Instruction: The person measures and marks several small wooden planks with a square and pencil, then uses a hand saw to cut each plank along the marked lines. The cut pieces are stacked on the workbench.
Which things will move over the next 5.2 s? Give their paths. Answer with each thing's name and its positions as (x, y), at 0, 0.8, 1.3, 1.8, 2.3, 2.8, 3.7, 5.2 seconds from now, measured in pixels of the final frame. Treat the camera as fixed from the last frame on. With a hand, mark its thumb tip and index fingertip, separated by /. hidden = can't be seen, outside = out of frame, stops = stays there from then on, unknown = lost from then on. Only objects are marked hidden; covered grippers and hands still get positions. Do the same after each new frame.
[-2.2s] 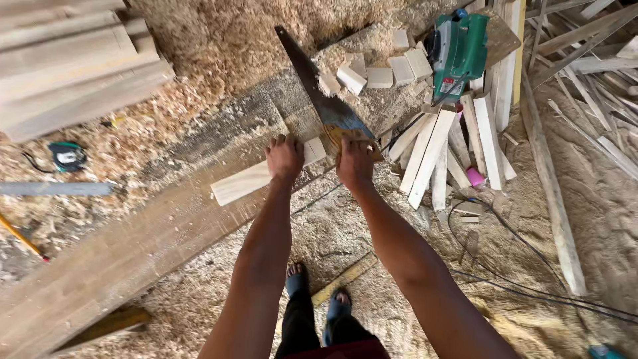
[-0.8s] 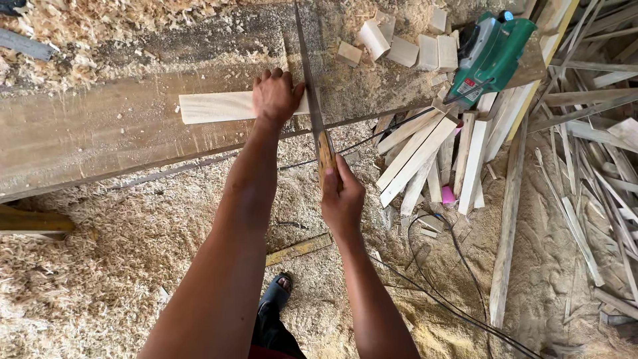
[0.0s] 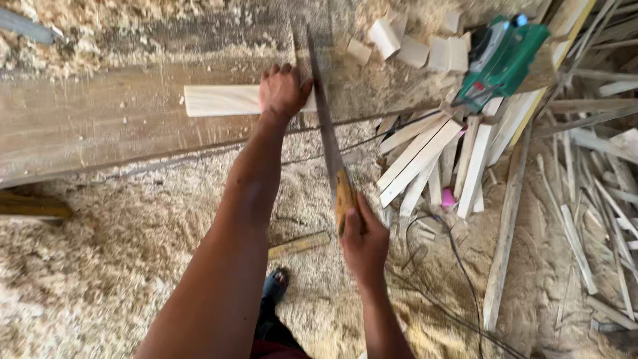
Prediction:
hand saw with wooden handle: (328, 135) (323, 97) (324, 101) (322, 101) (323, 109) (323, 110) (322, 96) (322, 96)
right hand: (350, 206)/(353, 188) (341, 168)/(337, 159) (343, 173)/(341, 161) (346, 177)/(345, 163) (343, 181)/(341, 169) (342, 186)/(340, 171) (338, 175)/(335, 166) (334, 171)/(334, 159)

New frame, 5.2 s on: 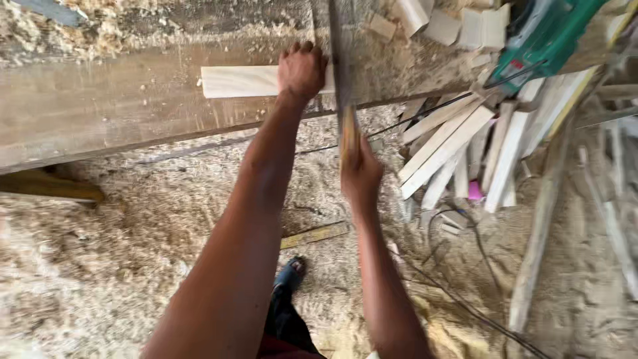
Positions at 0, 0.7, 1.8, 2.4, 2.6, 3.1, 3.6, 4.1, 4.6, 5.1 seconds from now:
hand saw with wooden handle: (342, 78) (351, 172) (343, 117) (342, 53) (349, 165) (350, 163) (348, 162) (349, 163) (347, 157) (347, 148)
right hand: (353, 156)/(353, 144) (362, 247)/(368, 228) (359, 193)/(356, 183) (352, 142)/(346, 144) (361, 242)/(367, 226) (364, 236)/(364, 224) (366, 245)/(367, 229) (366, 241)/(366, 225) (364, 235)/(362, 224) (362, 234)/(369, 222)

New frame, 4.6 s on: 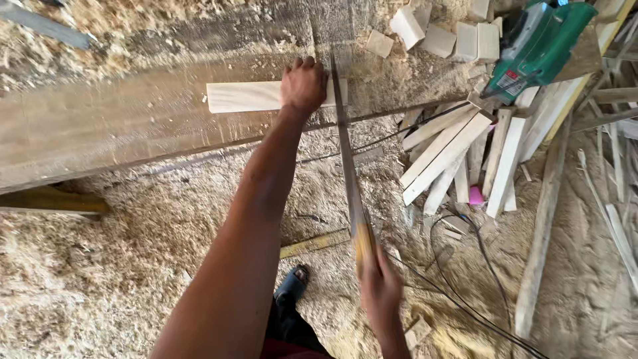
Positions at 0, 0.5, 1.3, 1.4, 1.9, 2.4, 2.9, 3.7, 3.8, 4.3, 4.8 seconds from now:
hand saw with wooden handle: (349, 168) (348, 159) (342, 80) (338, 75) (339, 60) (339, 60) (340, 57) (341, 107) (340, 102) (345, 148) (346, 161)
left hand: (325, 76)/(319, 74) (327, 76)/(321, 70) (325, 75)/(317, 72) (326, 80)/(320, 74) (325, 81)/(319, 74) (326, 78)/(317, 75) (321, 89)/(314, 80) (323, 92)/(319, 76) (323, 89)/(321, 70) (320, 89)/(317, 73) (324, 80)/(322, 71)
right hand: (367, 244)/(365, 232) (365, 243)/(371, 231) (351, 165)/(354, 148) (351, 160)/(353, 150) (354, 149)/(346, 156) (349, 139)/(345, 135) (353, 131)/(358, 113) (348, 185)/(356, 166) (349, 178)/(357, 159) (360, 227)/(361, 214) (360, 249)/(371, 231)

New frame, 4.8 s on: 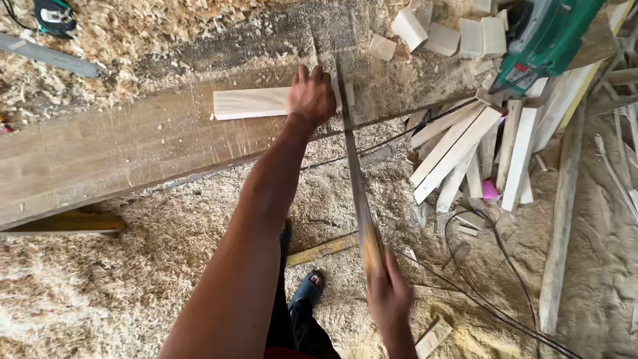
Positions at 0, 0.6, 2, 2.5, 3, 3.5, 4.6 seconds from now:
hand saw with wooden handle: (355, 170) (349, 105) (357, 175) (360, 185) (363, 195) (341, 74) (366, 166)
short pale wooden plank: (283, 101) (282, 97) (283, 98) (284, 99) (284, 98) (281, 101) (279, 82)
left hand: (328, 89)/(325, 80) (326, 84)/(321, 88) (328, 85)/(322, 90) (325, 88)/(321, 89) (327, 86)/(321, 93) (327, 88)/(322, 86) (323, 84)/(326, 77)
right hand: (375, 258)/(386, 238) (372, 182)/(369, 172) (373, 254)/(383, 233) (378, 268)/(386, 249) (382, 273)/(383, 252) (359, 140)/(364, 126) (394, 248)/(399, 227)

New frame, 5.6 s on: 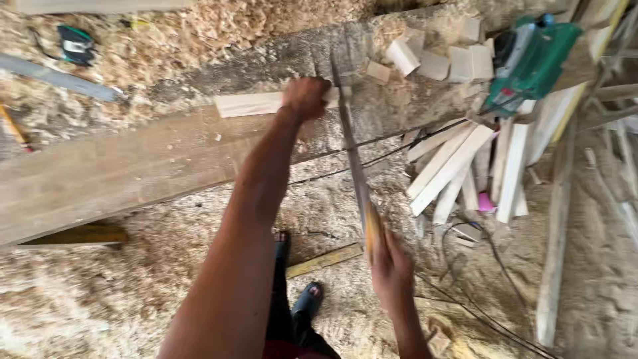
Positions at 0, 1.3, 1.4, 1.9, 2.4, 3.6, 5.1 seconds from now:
hand saw with wooden handle: (356, 165) (347, 112) (343, 77) (341, 79) (341, 75) (341, 95) (336, 71)
short pale wooden plank: (280, 102) (280, 102) (279, 101) (280, 102) (280, 103) (279, 103) (264, 114)
left hand: (323, 101)/(328, 92) (320, 104)/(330, 98) (321, 103)/(329, 94) (321, 101)/(327, 95) (321, 102)/(330, 94) (322, 104)/(334, 91) (284, 126)/(276, 94)
right hand: (376, 234)/(379, 217) (362, 176)/(358, 171) (356, 151)/(352, 153) (357, 153)/(354, 147) (357, 153)/(350, 154) (360, 162)/(354, 164) (302, 100)/(313, 81)

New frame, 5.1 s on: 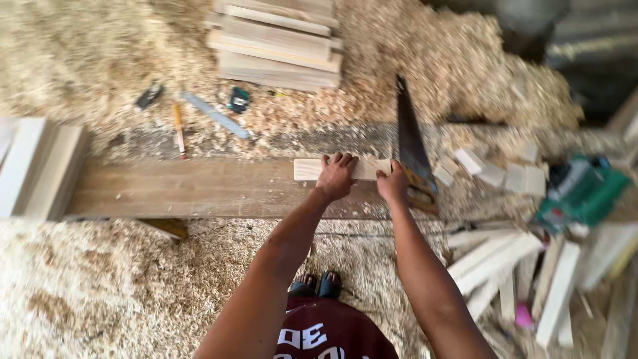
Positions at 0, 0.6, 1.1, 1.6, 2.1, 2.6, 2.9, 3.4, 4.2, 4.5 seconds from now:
short pale wooden plank: (342, 170) (215, 161) (98, 168) (91, 183) (95, 182) (98, 180) (88, 180) (84, 181) (78, 186) (77, 187)
left hand: (354, 183)/(356, 158) (236, 166)/(220, 142) (123, 164)/(89, 146) (104, 167)/(80, 158) (113, 170)/(90, 152) (109, 187)/(71, 165) (105, 188)/(65, 165) (103, 186)/(62, 164) (44, 161)/(26, 166) (43, 162)/(23, 165)
right hand: (376, 167)/(388, 156) (245, 139)/(249, 130) (114, 130)/(110, 111) (89, 140)/(83, 122) (89, 141)/(81, 123) (99, 143)/(86, 123) (93, 143)/(80, 122) (88, 151)/(77, 122) (94, 180)/(60, 132) (91, 180)/(60, 125)

